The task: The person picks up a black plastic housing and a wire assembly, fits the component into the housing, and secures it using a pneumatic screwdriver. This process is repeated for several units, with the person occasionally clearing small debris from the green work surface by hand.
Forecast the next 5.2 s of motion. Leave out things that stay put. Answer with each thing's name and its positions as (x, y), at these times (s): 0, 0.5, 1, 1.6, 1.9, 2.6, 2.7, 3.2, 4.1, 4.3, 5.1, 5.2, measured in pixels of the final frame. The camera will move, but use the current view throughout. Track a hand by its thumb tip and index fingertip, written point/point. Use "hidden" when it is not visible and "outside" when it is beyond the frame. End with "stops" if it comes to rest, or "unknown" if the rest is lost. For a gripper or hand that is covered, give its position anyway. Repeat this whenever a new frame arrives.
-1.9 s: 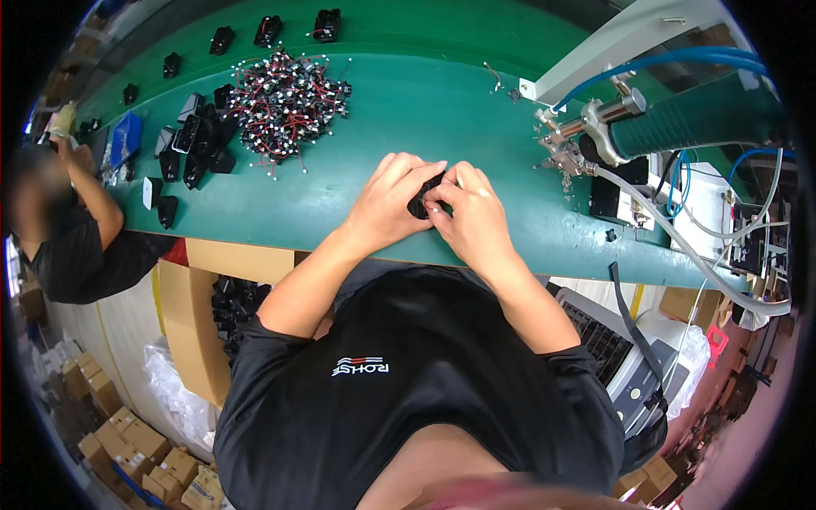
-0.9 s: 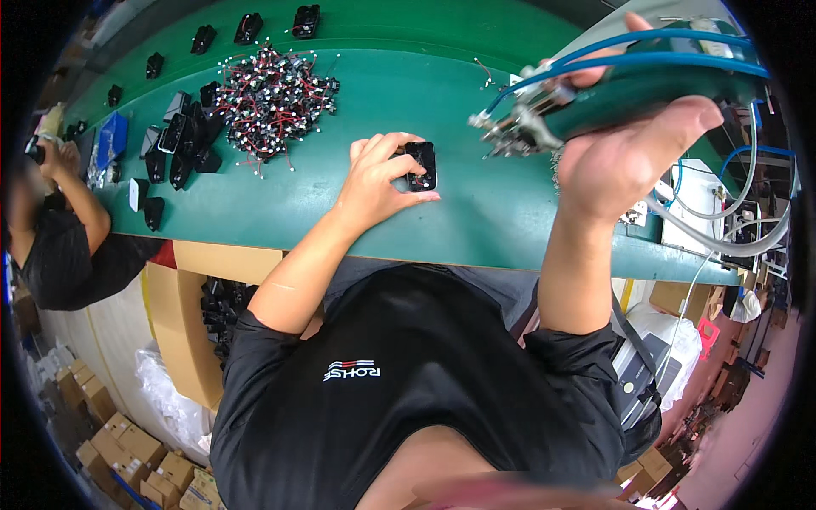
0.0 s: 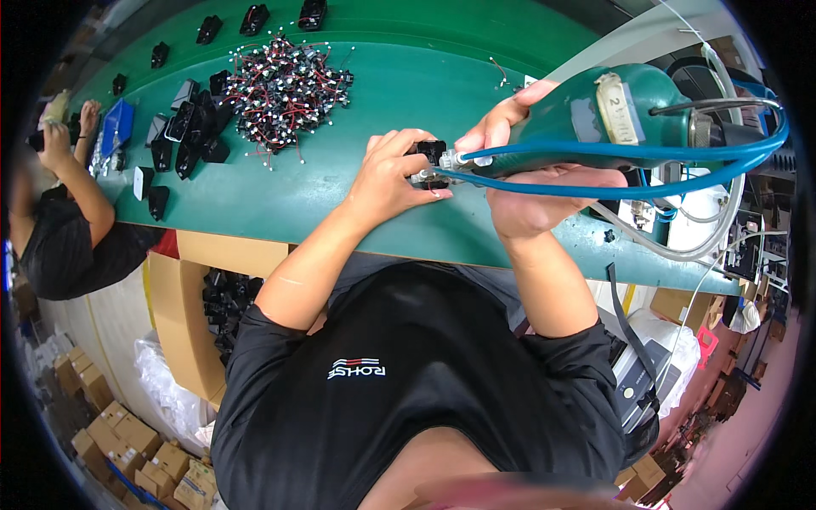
green pneumatic screwdriver: (574, 125) (626, 111) (561, 109) (722, 129) (675, 153) (725, 99) stops
black plastic housing: (430, 164) (432, 165) (429, 170) (420, 122) (396, 90) (328, 10) stops
black plastic housing: (216, 150) (216, 150) (216, 150) (216, 150) (216, 150) (216, 150) (216, 150) (212, 154) (399, 188) (404, 189) (423, 207) (427, 210)
small wired switch component: hidden hidden hidden hidden hidden hidden hidden (306, 129) (466, 201) (469, 203) (435, 195) (437, 195)
left hand: (442, 195)/(430, 169) (442, 196)/(442, 135) (440, 195)/(440, 139) (433, 144)/(430, 88) (370, 36)/outside (226, 167)/(194, 149) (237, 160)/(201, 139) (239, 154)/(221, 147) (401, 203)/(391, 193) (411, 201)/(399, 171) (435, 219)/(420, 189) (437, 221)/(424, 193)
right hand: (637, 197)/(519, 78) (700, 219)/(579, 31) (614, 176)/(487, 61) (787, 244)/(702, 39) (718, 210)/(656, 97) (294, 155)/(277, 144) (293, 146)/(275, 135) (304, 145)/(299, 105) (467, 210)/(465, 187) (471, 211)/(468, 190) (438, 203)/(442, 181) (437, 202)/(443, 180)

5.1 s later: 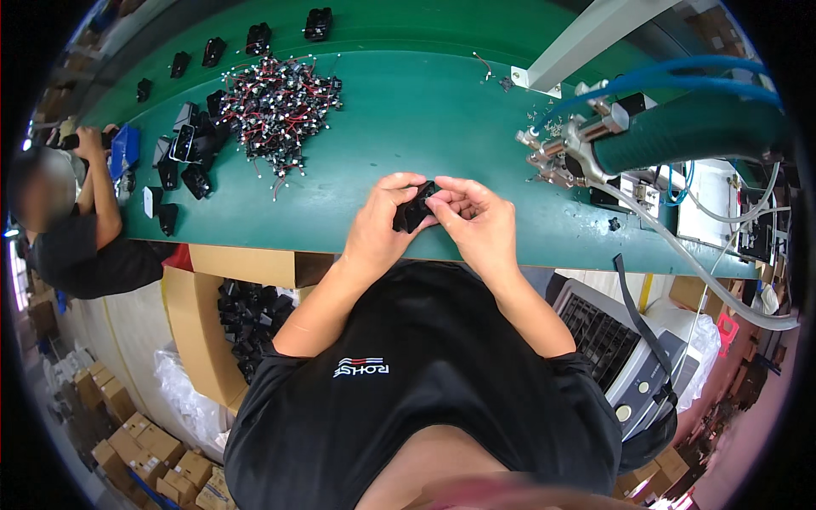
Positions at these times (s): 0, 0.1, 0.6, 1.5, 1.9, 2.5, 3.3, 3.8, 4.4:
green pneumatic screwdriver: (676, 131) (676, 131) (676, 131) (676, 131) (685, 120) (583, 114) (617, 95) (646, 81) (565, 99)
black plastic housing: (413, 208) (417, 210) (426, 204) (425, 176) (428, 167) (425, 170) (428, 169) stops
small wired switch component: (430, 195) (431, 195) (435, 194) (429, 185) (430, 179) (432, 185) stops
left hand: (433, 219)/(412, 190) (434, 220)/(416, 194) (433, 214)/(425, 183) (431, 200)/(430, 157) (433, 194)/(429, 171) (440, 199)/(435, 174) (436, 199)/(433, 160) (437, 199)/(427, 136) (439, 200)/(430, 137)
right hand: (432, 203)/(435, 180) (432, 202)/(436, 180) (434, 199)/(440, 173) (449, 192)/(452, 182) (766, 164)/(700, 54) (622, 191)/(494, 65) (666, 177)/(521, 33) (743, 179)/outside (607, 178)/(473, 57)

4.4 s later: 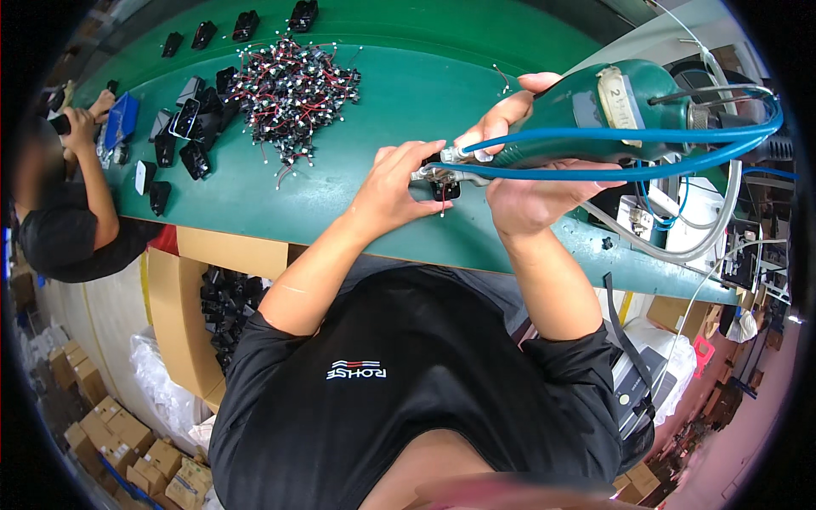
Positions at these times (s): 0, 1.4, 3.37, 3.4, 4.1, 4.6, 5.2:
green pneumatic screwdriver: (580, 121) (672, 162) (687, 106) (687, 106) (687, 106) (687, 106) (625, 119)
black plastic housing: (442, 177) (364, 20) stops
black plastic housing: (195, 159) (195, 159) (422, 202) (422, 202) (431, 206) (432, 180) (433, 178)
small wired switch component: hidden hidden (430, 214) (430, 214) (429, 216) (428, 187) (432, 190)
left hand: (442, 205)/(442, 142) (304, 68)/(308, 33) (433, 225)/(433, 170) (433, 226)/(433, 169) (427, 229)/(446, 172) (436, 210)/(440, 166) (443, 212)/(429, 186)
right hand: (624, 201)/(504, 71) (727, 223)/(696, 118) (442, 219)/(442, 213) (442, 220)/(442, 213) (436, 225)/(439, 217) (505, 222)/(526, 190) (701, 208)/(580, 57)

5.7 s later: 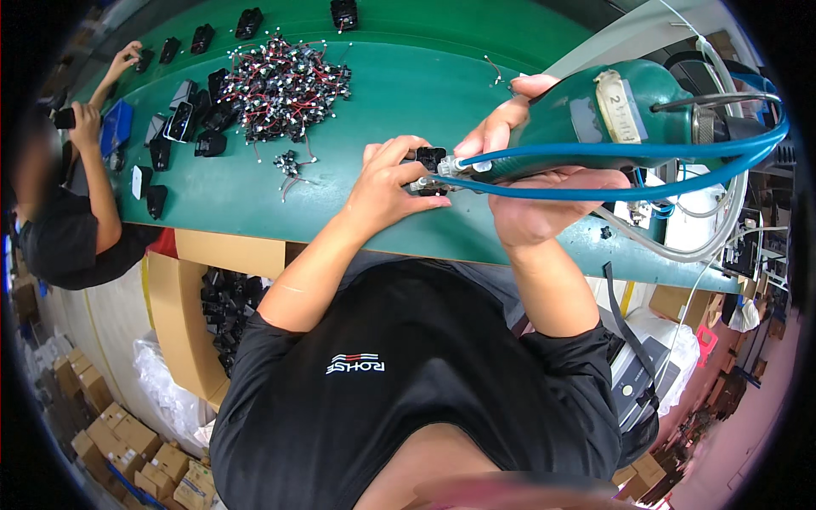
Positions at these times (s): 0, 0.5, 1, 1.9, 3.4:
green pneumatic screwdriver: (576, 124) (584, 111) (571, 108) (533, 91) (672, 89)
black plastic housing: (430, 171) (430, 170) (433, 176) (433, 173) (378, 11)
left hand: (444, 205)/(430, 176) (442, 203)/(428, 177) (443, 203)/(436, 142) (441, 201)/(433, 143) (238, 138)/(214, 133)
right hand: (629, 203)/(501, 73) (666, 200)/(530, 57) (622, 184)/(492, 56) (598, 153)/(484, 55) (311, 184)/(293, 164)

